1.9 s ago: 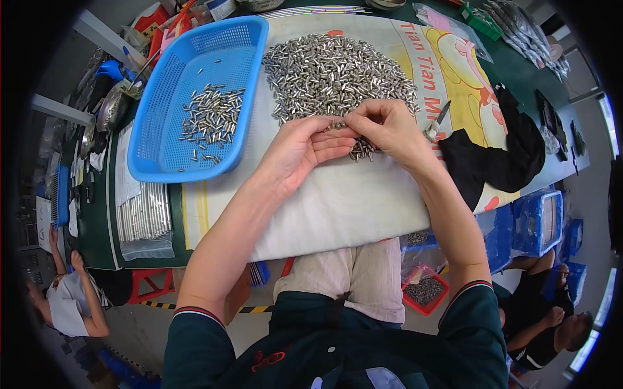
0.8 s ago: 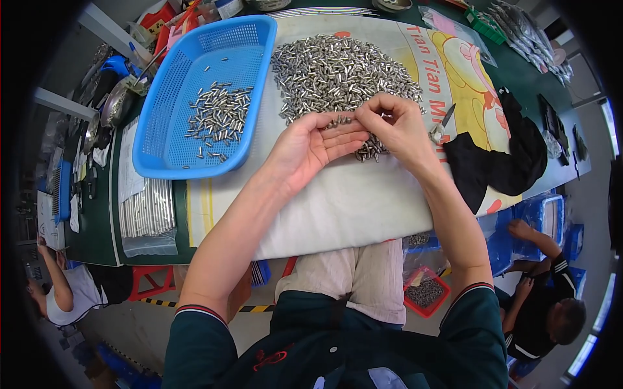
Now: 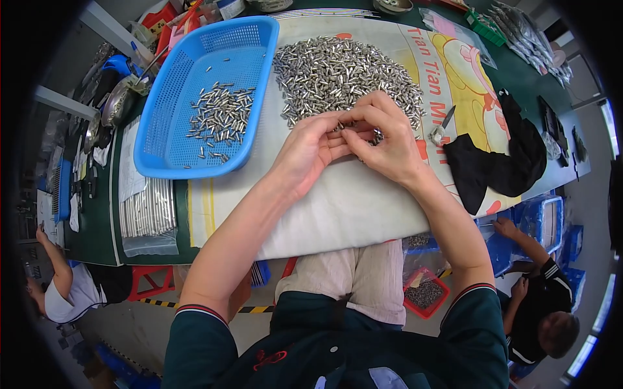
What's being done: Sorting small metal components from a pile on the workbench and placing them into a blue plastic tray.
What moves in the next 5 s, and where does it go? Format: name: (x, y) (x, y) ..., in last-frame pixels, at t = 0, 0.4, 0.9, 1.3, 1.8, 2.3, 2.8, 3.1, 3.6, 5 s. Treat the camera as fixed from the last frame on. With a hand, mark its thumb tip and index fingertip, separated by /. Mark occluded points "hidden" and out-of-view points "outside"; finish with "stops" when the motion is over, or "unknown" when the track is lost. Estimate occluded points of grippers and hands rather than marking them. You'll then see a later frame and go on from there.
small thread snips: (443, 126) (443, 126) (439, 133) (424, 111) stops
handful of small metal pins: (340, 127) (336, 128) (332, 122) (330, 123) (331, 123) (319, 117) (326, 120) (329, 113) (332, 111) (316, 117)
left hand: (332, 116)/(357, 116) (326, 114)/(349, 114) (324, 112)/(343, 114) (326, 112)/(343, 115) (327, 111)/(343, 114) (307, 107)/(324, 105) (319, 108)/(338, 111) (323, 110)/(337, 120) (325, 106)/(335, 122) (307, 104)/(329, 101)
right hand: (351, 130)/(348, 117) (350, 130)/(348, 119) (440, 109)/(445, 110) (428, 106)/(429, 103) (442, 98)/(443, 94) (339, 119)/(336, 108) (333, 124)/(334, 113) (336, 112)/(335, 109) (338, 111)/(335, 111) (326, 132)/(325, 124)

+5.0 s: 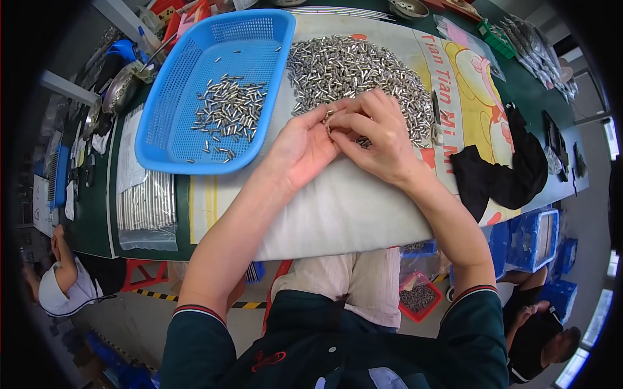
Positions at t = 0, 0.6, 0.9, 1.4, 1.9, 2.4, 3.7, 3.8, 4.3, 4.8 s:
handful of small metal pins: (329, 119) (332, 126) (333, 126) (331, 126) (344, 114) (345, 115) (334, 129) (338, 130) (343, 117) (346, 115)
left hand: (320, 105)/(343, 103) (320, 101)/(354, 104) (319, 97)/(354, 102) (327, 98)/(349, 109) (336, 107)/(339, 119) (338, 107)/(339, 121) (321, 93)/(354, 101) (327, 94)/(353, 106) (338, 108)/(345, 120) (338, 107)/(342, 121)
right hand: (339, 135)/(339, 126) (341, 128)/(342, 120) (341, 128)/(338, 117) (346, 123)/(344, 116) (352, 116)/(347, 112) (353, 116)/(349, 113) (343, 127)/(336, 117) (346, 122)/(341, 113) (351, 120)/(347, 109) (352, 116)/(344, 109)

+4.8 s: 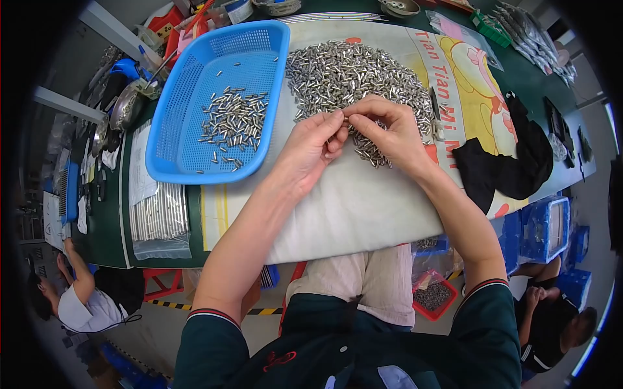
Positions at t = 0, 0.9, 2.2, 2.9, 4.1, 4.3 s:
handful of small metal pins: (346, 119) (346, 119) (339, 120) (338, 132) (354, 117) (352, 119)
left hand: (337, 111)/(342, 125) (337, 112)/(344, 124) (306, 97)/(352, 99) (304, 89)/(358, 107) (342, 114)/(353, 125) (347, 122)/(350, 123)
right hand: (351, 119)/(343, 112) (351, 116)/(343, 114) (357, 120)/(360, 114) (351, 133)/(349, 127) (361, 116)/(356, 119) (356, 119)/(350, 123)

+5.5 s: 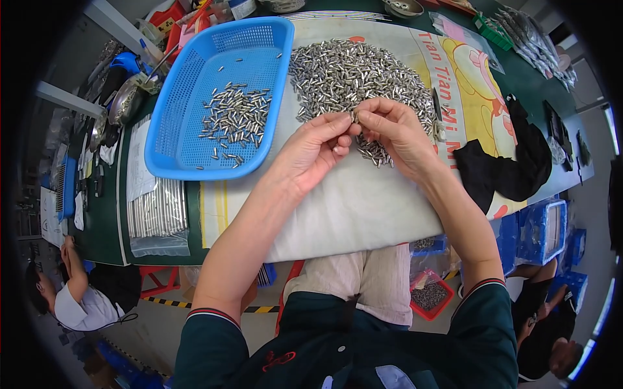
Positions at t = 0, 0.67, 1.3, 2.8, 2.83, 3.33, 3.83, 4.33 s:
left hand: (342, 118)/(346, 117) (341, 114)/(354, 120) (294, 91)/(294, 81) (332, 138)/(323, 135) (332, 138)/(324, 135) (325, 140)/(327, 132) (328, 142)/(331, 139) (336, 126)/(337, 118)

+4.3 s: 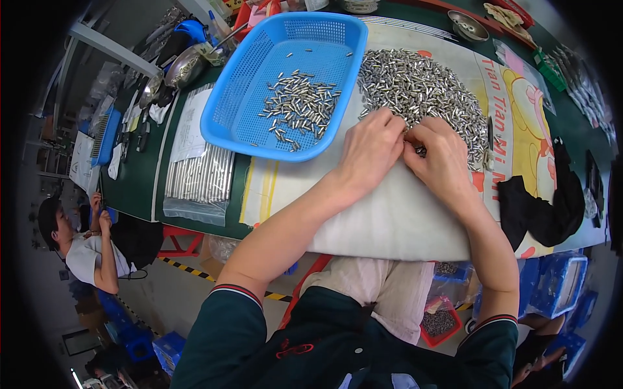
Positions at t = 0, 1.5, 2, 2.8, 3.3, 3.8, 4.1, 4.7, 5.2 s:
left hand: (394, 135)/(396, 127) (397, 121)/(400, 121) (396, 120)/(403, 116) (388, 119)/(401, 124) (384, 121)/(399, 124) (392, 120)/(401, 124) (391, 119)/(397, 123) (397, 119)/(400, 129) (399, 119)/(412, 129)
right hand: (411, 143)/(413, 139) (407, 129)/(404, 125) (409, 127)/(408, 124) (413, 125)/(405, 122) (411, 126)/(405, 122) (410, 129)/(404, 124) (410, 128)/(406, 124) (409, 129)/(406, 126) (430, 113)/(427, 112)

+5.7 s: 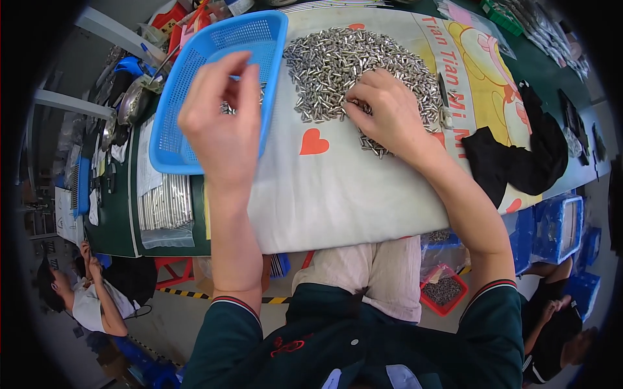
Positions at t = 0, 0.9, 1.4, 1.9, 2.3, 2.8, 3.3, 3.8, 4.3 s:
handful of small metal pins: hidden hidden hidden (335, 133) (336, 125) (341, 119) (333, 120) (343, 114) (346, 113)
left hand: (253, 75)/(246, 67) (314, 127)/(320, 111) (320, 129)/(317, 120) (324, 139)/(325, 128) (325, 137)/(323, 129) (331, 138)/(330, 133) (318, 129)/(318, 123) (330, 128)/(331, 123) (333, 126)/(334, 122)
right hand: (346, 105)/(348, 100) (351, 111)/(349, 107) (348, 110)/(344, 105) (349, 129)/(347, 124) (350, 130)/(348, 125) (354, 118)/(354, 113) (347, 124)/(347, 120) (354, 114)/(354, 106) (361, 116)/(362, 113)

